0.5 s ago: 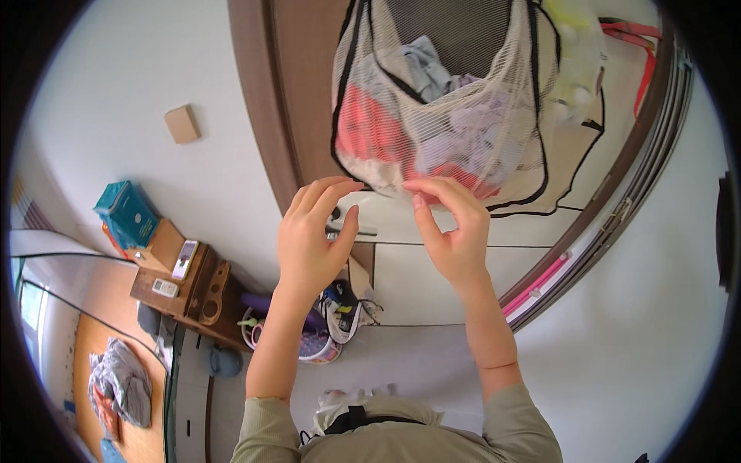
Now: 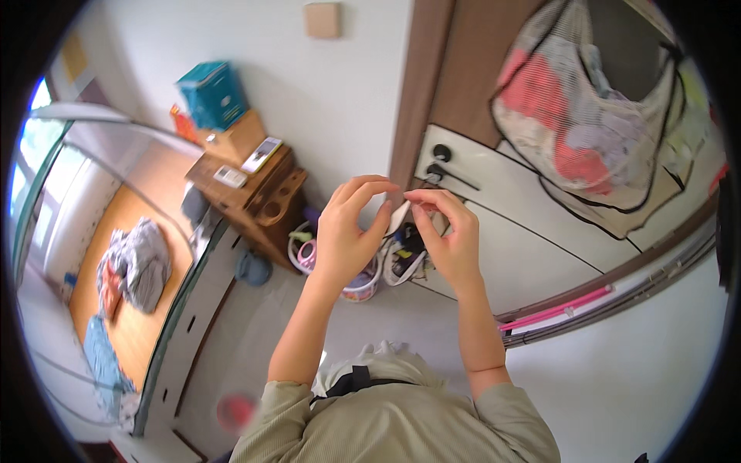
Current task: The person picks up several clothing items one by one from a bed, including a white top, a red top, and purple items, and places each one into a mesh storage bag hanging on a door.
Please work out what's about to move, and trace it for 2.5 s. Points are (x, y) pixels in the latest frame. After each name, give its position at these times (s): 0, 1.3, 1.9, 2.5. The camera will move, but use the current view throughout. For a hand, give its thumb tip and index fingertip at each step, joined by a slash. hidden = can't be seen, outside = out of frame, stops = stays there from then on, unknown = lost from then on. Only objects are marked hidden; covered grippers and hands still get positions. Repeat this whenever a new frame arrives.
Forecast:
left hand: (380, 205)/(388, 188) (174, 390)/(170, 386) (191, 413)/(188, 410) (207, 421)/(205, 420)
right hand: (416, 210)/(412, 197) (166, 378)/(163, 380) (172, 393)/(174, 396) (190, 415)/(191, 418)

